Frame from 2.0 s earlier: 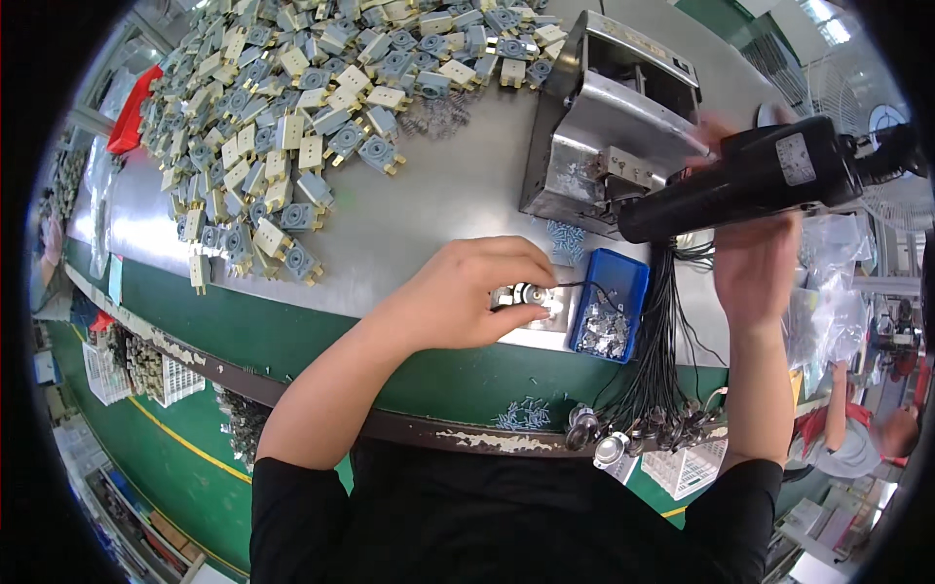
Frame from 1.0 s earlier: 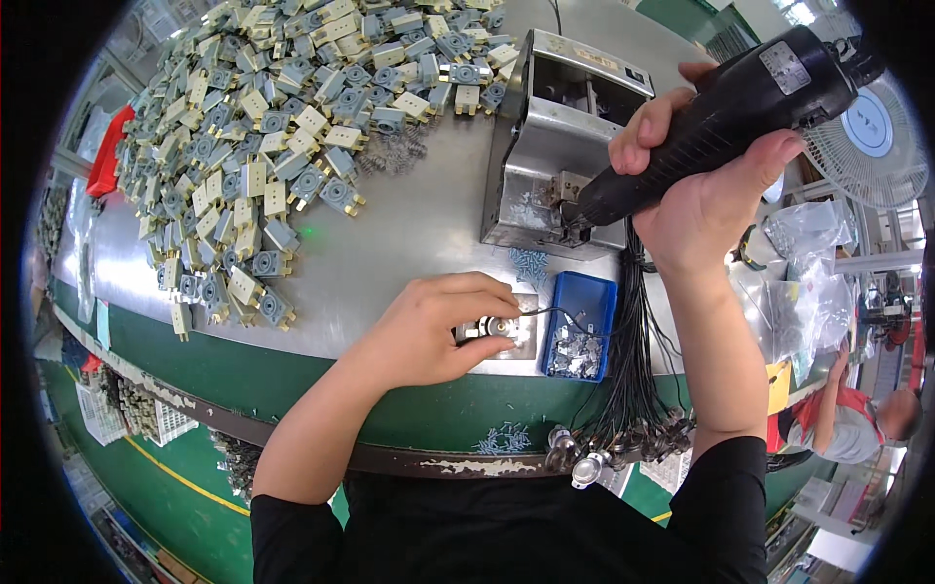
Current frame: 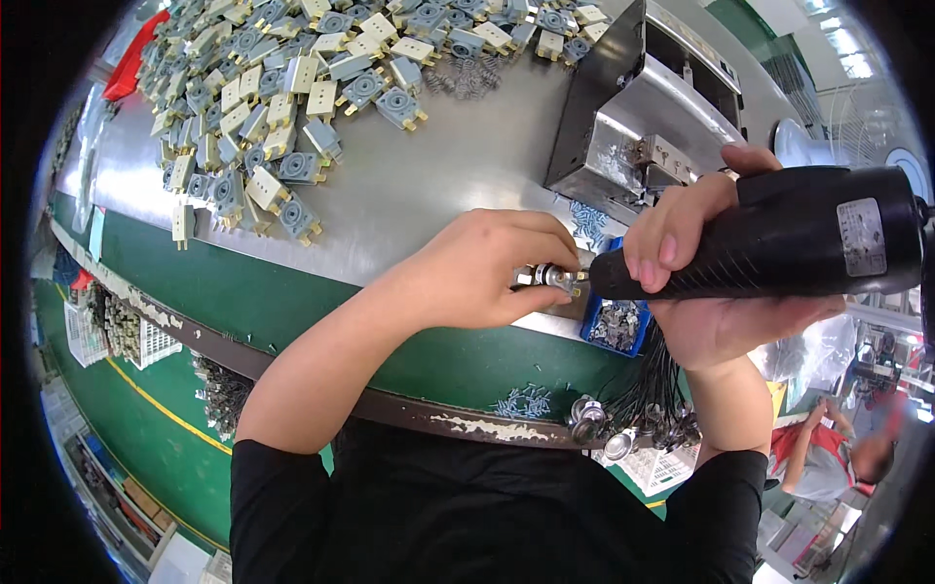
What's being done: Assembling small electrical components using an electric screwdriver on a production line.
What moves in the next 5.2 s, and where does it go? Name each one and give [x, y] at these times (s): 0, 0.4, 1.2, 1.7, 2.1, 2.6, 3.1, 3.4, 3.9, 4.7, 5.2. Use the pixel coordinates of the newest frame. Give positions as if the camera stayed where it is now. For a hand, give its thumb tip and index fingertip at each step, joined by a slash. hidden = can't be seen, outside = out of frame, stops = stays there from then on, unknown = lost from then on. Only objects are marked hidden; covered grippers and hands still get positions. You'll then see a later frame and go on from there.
black electric screwdriver: [774, 237] [771, 272] [826, 166] [807, 149] [822, 156] [793, 186] [795, 202] [802, 215] [795, 220] [749, 219] [734, 250]
thermostat assembly with metal cap and black lead: [546, 276] [547, 276] [541, 274] [540, 276] [539, 277] [532, 263] [527, 275] [524, 271] [525, 273] [546, 273] [546, 273]
right hand: [865, 337]/[706, 112] [825, 396]/[714, 190] [913, 233]/[819, 85] [894, 205]/[786, 70] [908, 212]/[799, 72] [901, 264]/[734, 65] [904, 306]/[714, 60] [910, 327]/[726, 63] [900, 341]/[702, 67] [851, 324]/[667, 75] [803, 415]/[670, 156]

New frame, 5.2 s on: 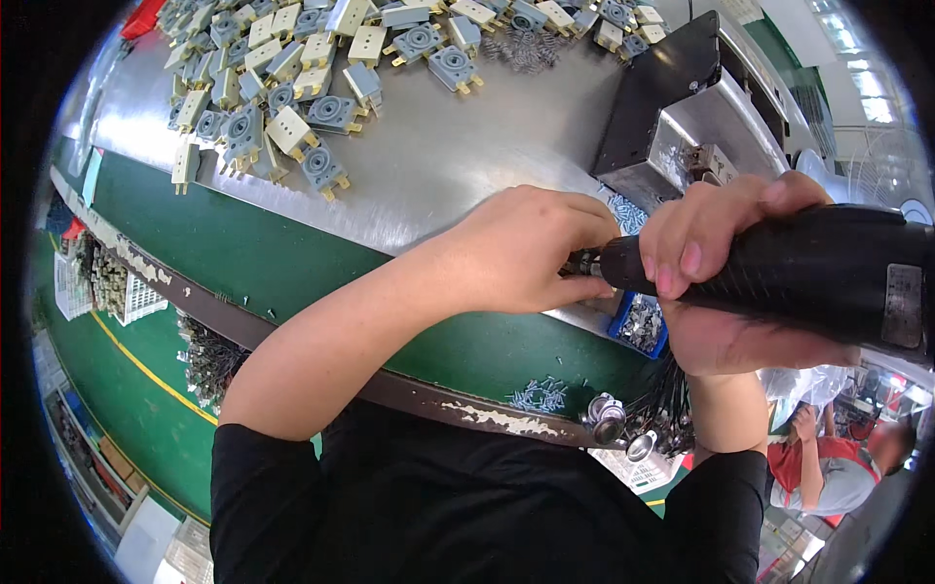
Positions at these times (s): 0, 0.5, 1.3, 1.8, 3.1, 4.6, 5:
black electric screwdriver: [789, 270] [815, 272] [834, 219] stops
thermostat assembly with metal cap and black lead: [584, 264] [597, 269] [590, 298] [579, 276] hidden hidden hidden
round metal cap with black lead: [641, 445] [641, 445] [641, 445] [641, 445] [621, 446] hidden [616, 318]
left hand: [600, 294]/[605, 251] [601, 300]/[609, 258] [578, 316]/[597, 285] [573, 295]/[578, 246] [597, 361]/[603, 325] [602, 282]/[595, 261] [605, 326]/[615, 302]
right hand: [842, 427]/[775, 174] [894, 399]/[822, 96] [622, 334]/[638, 283] [600, 311]/[626, 279] [692, 320]/[706, 313] [659, 322]/[657, 300] [676, 334]/[680, 322]

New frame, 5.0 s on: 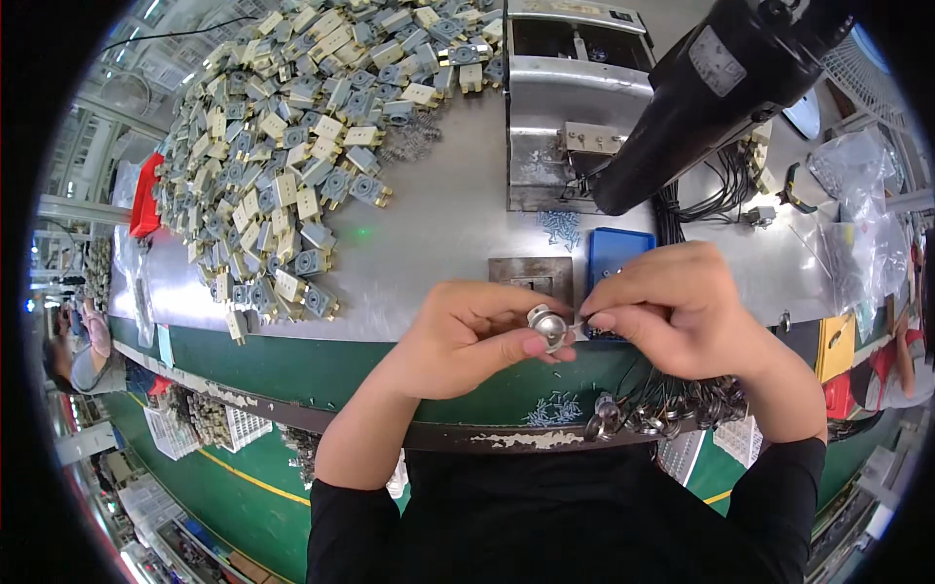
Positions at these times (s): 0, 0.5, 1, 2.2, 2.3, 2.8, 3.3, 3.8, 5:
round metal cap with black lead: [549, 328] [567, 341] [576, 352] [546, 298] [547, 297] [582, 262] [589, 284] [625, 243] [634, 240]
grey and cream thermostat base: [318, 301] [318, 301] [318, 301] [318, 301] [318, 301] [318, 301] [336, 313] [416, 325] [527, 294]
left hand: [541, 340]/[556, 313] [556, 353]/[575, 316] [572, 373]/[573, 348] [549, 304]/[563, 277] [548, 301]/[562, 275] [459, 279]/[449, 236] [344, 334]/[328, 308] [435, 333]/[411, 301] [534, 311]/[536, 275]
right hand: [600, 323]/[596, 311] [590, 352]/[606, 332] [571, 349]/[597, 343] [601, 313]/[559, 278] [603, 311]/[564, 275] [618, 323]/[598, 277] [646, 305]/[646, 290] [650, 278]/[654, 261] [642, 280]/[643, 259]

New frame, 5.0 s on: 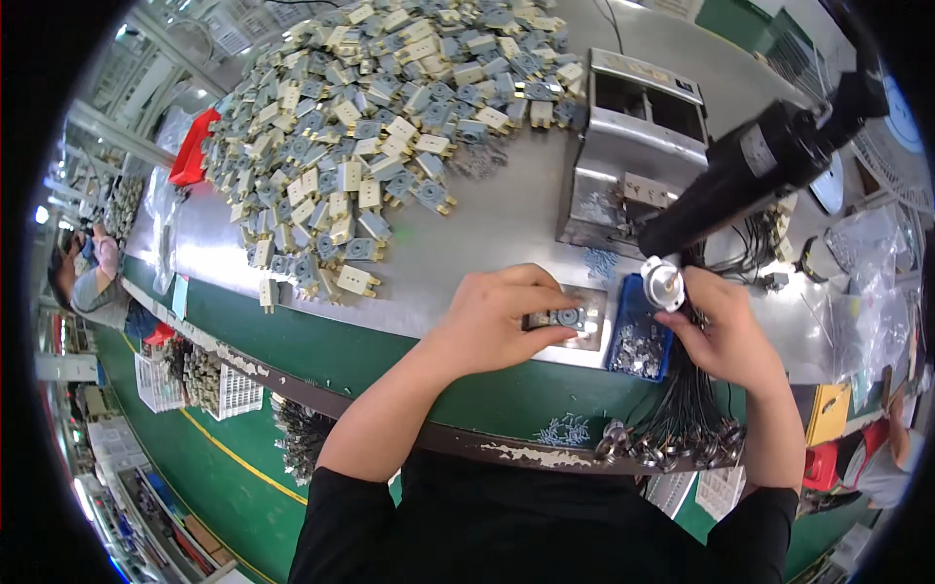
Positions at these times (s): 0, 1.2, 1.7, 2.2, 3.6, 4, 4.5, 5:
round metal cap with black lead: [663, 283] [631, 304] [620, 286] [587, 289] [577, 321] stops
grey and cream thermostat base: [562, 317] [568, 317] [573, 316] [559, 314] [552, 316] [548, 315] stops
small coil spring: hidden [503, 218] [535, 265] [568, 315] hidden hidden hidden hidden
left hand: [564, 334]/[572, 302] [506, 232]/[508, 218] [563, 323]/[571, 306] [565, 340]/[569, 303] [567, 339]/[577, 306] [572, 340]/[577, 307] stops
right hand: [664, 319]/[669, 301] [658, 339]/[664, 355] [643, 317]/[628, 315] [626, 318]/[617, 301] [624, 322]/[602, 308] [613, 311]/[597, 294] [602, 323]/[598, 316] [595, 314]/[594, 290]

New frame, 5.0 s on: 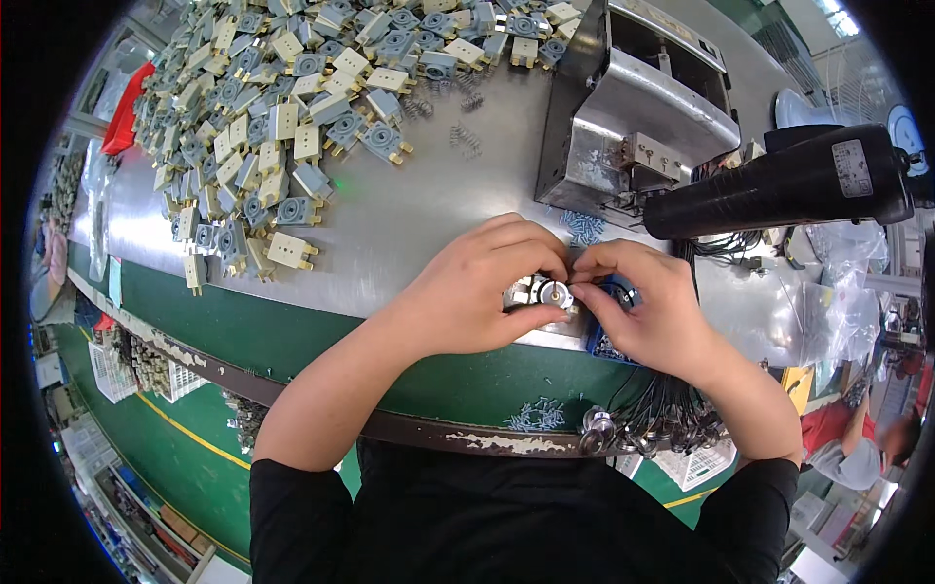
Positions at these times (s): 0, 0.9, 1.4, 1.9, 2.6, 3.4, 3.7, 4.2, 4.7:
black electric screwdriver: [786, 184] [791, 145] [811, 126] [801, 119] [819, 144] [771, 182] [772, 182] [821, 164] [816, 133]
right hand: [579, 292]/[581, 265] [887, 204]/[742, 64] [905, 190]/[783, 39] [901, 168]/[763, 33] [916, 208]/[772, 40] [899, 272]/[692, 54] [900, 276]/[697, 56] [922, 271]/[806, 50] [913, 209]/[778, 35]

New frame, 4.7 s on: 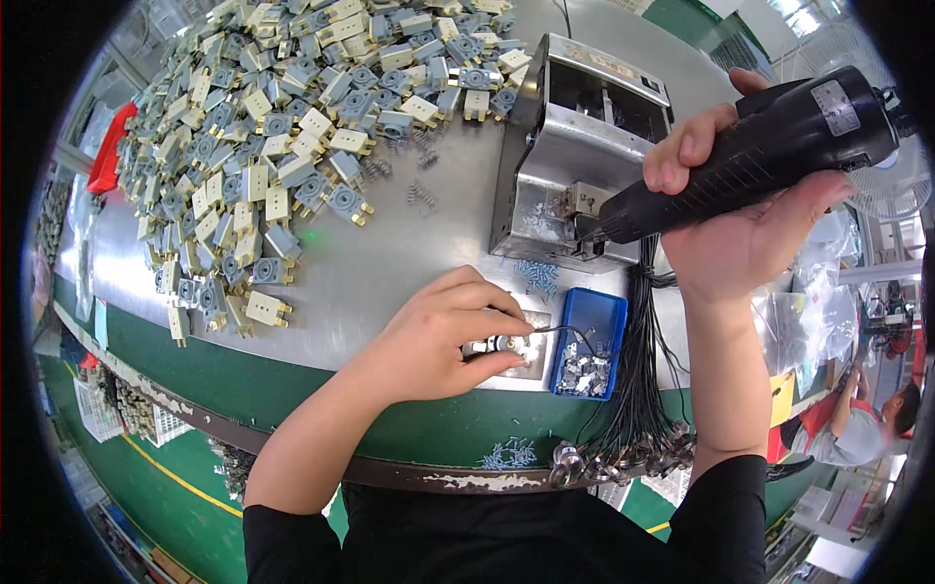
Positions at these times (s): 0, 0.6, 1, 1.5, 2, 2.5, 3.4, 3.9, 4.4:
black electric screwdriver: [760, 155] [754, 149] [747, 175] [672, 287] [659, 316] [633, 354] [747, 145] [734, 162] [637, 237]
right hand: [864, 216]/[715, 62] [857, 200]/[707, 71] [874, 269]/[693, 78] [834, 374]/[629, 133] [803, 423]/[621, 207] [762, 475]/[565, 225] [860, 180]/[702, 62] [881, 205]/[671, 64] [785, 284]/[596, 97]

